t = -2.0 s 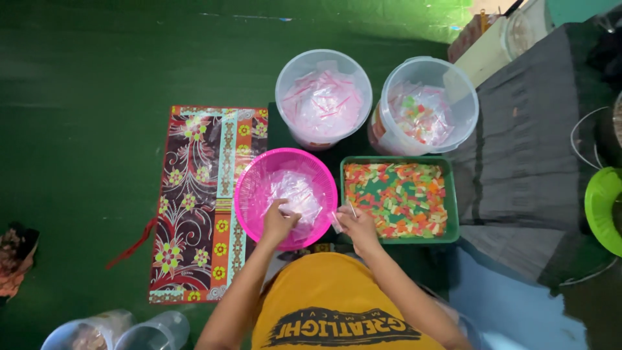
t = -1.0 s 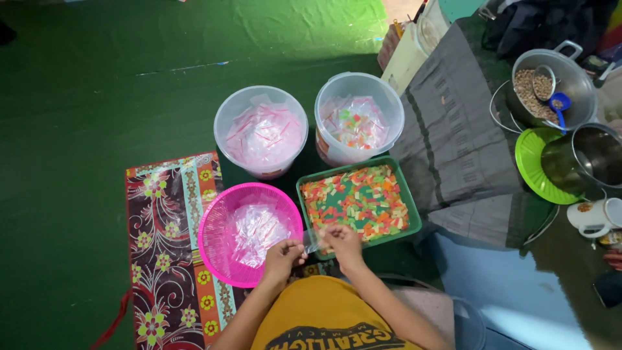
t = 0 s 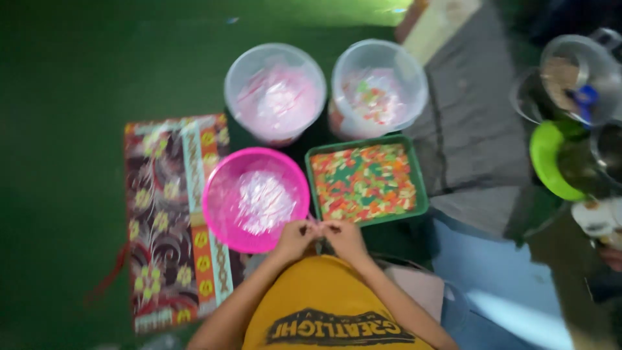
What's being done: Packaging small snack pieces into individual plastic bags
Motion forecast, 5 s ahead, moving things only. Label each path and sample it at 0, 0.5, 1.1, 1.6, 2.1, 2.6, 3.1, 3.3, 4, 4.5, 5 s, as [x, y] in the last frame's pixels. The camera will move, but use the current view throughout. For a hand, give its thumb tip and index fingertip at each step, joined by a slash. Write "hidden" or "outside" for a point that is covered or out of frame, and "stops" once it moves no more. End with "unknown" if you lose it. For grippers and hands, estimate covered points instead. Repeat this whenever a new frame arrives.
small clear zip bag: [315, 228] [314, 230] [314, 223] [315, 218] [308, 226] [306, 218] [304, 213] [309, 207] [337, 204] [343, 209] [340, 221]
left hand: [318, 232]/[318, 230] [316, 237]/[317, 234] [309, 233]/[312, 229] [310, 220]/[309, 223] [306, 229]/[303, 231] [301, 221]/[301, 222] [305, 215]/[305, 215] [310, 211]/[307, 210] [330, 202]/[331, 192] [341, 217]/[338, 194] [332, 225]/[334, 221]
right hand: [321, 227]/[320, 224] [315, 230]/[316, 228] [319, 221]/[318, 221] [337, 210]/[345, 190] [350, 194]/[348, 189] [358, 199]/[357, 191] [354, 197]/[361, 191] [356, 194]/[357, 187] [343, 202]/[345, 194] [346, 217]/[352, 203] [348, 226]/[346, 223]

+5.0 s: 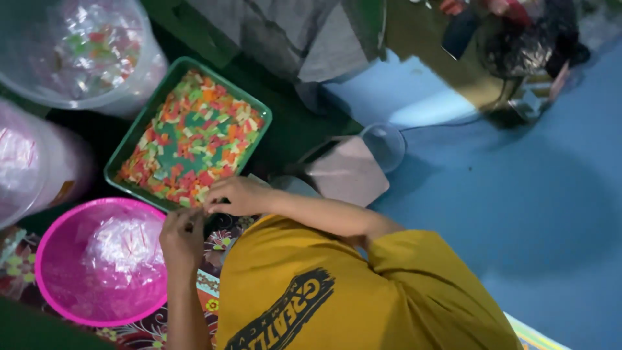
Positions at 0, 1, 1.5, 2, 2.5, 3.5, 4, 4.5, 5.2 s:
small clear zip bag: [202, 209] [152, 91] hidden hidden hidden hidden hidden hidden hidden
small clear zip bag: hidden hidden hidden hidden [159, 239] [192, 230] [192, 225] [164, 252] [164, 219]
left hand: [205, 214]/[202, 211] [182, 271]/[176, 267] [164, 275]/[158, 272] [168, 235]/[167, 234] [157, 240]/[157, 236] [187, 249]/[186, 241] [193, 233]/[191, 234] [175, 258]/[178, 249] [164, 224]/[165, 225]
right hand: [207, 212]/[205, 209] [171, 102]/[174, 102] [156, 165]/[146, 165] [220, 218]/[214, 214] [196, 230]/[190, 226] [206, 223]/[206, 218] [197, 207]/[196, 203] [211, 181]/[200, 170] [194, 174]/[190, 165]

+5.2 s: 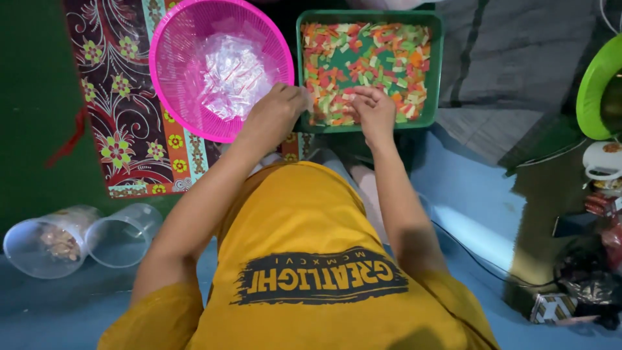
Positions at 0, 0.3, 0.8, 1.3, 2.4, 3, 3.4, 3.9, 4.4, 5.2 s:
small clear zip bag: [307, 102] [318, 99] [325, 102] [314, 121] hidden hidden hidden hidden hidden hidden
small clear zip bag: hidden hidden hidden hidden hidden [275, 118] [273, 126] [276, 117] [291, 110] [285, 112]
left hand: [303, 105]/[301, 105] [313, 104]/[311, 91] [317, 105]/[312, 86] [310, 121]/[309, 115] [224, 103]/[224, 107] [265, 121]/[271, 120] [266, 121]/[269, 122] [277, 128]/[277, 111] [286, 123]/[280, 121] [279, 123]/[283, 124]
right hand: [350, 98]/[353, 89] [351, 94]/[356, 84] [337, 99]/[340, 83] [322, 122]/[321, 116] [348, 87]/[361, 89] [281, 123]/[288, 96] [284, 122]/[283, 115] [284, 124]/[281, 100] [296, 119]/[304, 112] [291, 116]/[295, 124]

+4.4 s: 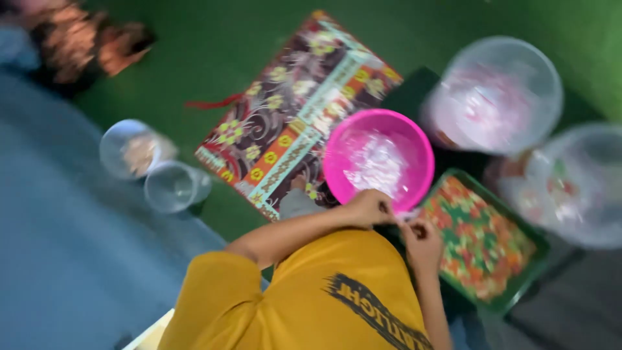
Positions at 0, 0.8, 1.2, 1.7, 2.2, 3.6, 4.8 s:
small clear zip bag: [404, 216] [403, 214] [400, 227] [384, 216] [427, 208] [419, 229] hidden
left hand: [396, 221]/[392, 216] [394, 218]/[395, 220] [396, 236]/[391, 237] [383, 213]/[385, 210] [424, 214]/[424, 213] [407, 223]/[414, 227] [359, 177]/[357, 179]
right hand: [401, 223]/[409, 223] [404, 220]/[401, 227] [396, 228]/[399, 233] [413, 228]/[435, 216] [438, 230]/[444, 229] [426, 230]/[427, 230] [465, 260]/[478, 248]

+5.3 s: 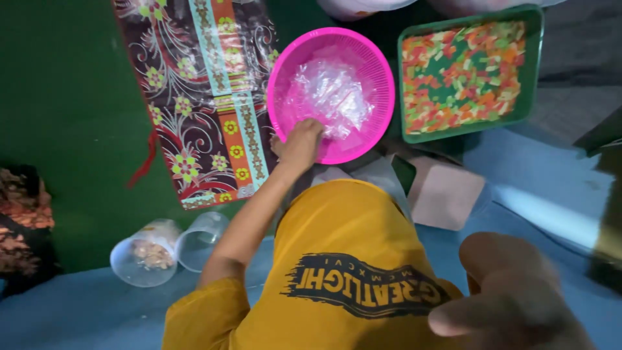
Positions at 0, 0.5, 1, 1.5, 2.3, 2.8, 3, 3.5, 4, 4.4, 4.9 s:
small clear zip bag: [328, 130] [373, 163] [392, 188] [346, 153] [404, 139] [391, 141] [380, 142] [372, 146] [385, 146] [390, 128] [413, 104]
left hand: [320, 132]/[325, 131] [365, 149]/[366, 150] [388, 179]/[389, 179] [333, 150]/[337, 150] [404, 145]/[399, 143] [389, 136]/[385, 139] [373, 145]/[375, 150] [363, 160]/[372, 152] [378, 153]/[383, 147] [374, 136]/[377, 130] [403, 114]/[407, 102]
right hand: [378, 207]/[379, 173] [374, 177]/[386, 137] [400, 183]/[394, 181] [357, 149]/[353, 148] [419, 143]/[410, 129] [391, 143]/[398, 144] [387, 144]/[384, 147] [381, 142]/[378, 148] [410, 114]/[413, 104] [403, 107]/[404, 97] [446, 106]/[447, 99]

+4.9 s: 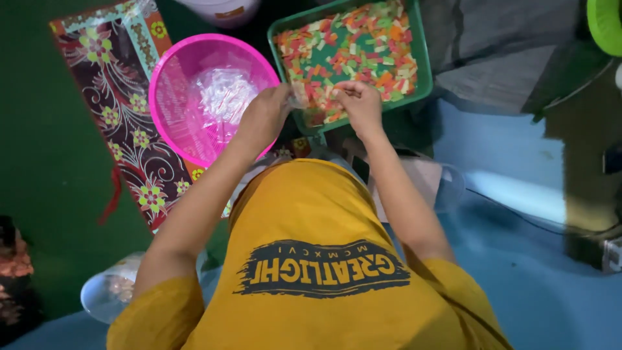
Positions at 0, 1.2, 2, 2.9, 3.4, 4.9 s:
small clear zip bag: [297, 96] [308, 103] [316, 140] [303, 156] [297, 122] hidden
left hand: [291, 108]/[289, 94] [302, 108]/[306, 83] [315, 140]/[316, 135] [303, 150]/[302, 147] [268, 145]/[256, 125] [246, 131]/[239, 126]
right hand: [335, 93]/[338, 86] [312, 112]/[315, 91] [319, 140]/[322, 135] [306, 151]/[308, 147] [300, 110]/[299, 117] [246, 126]/[245, 122]

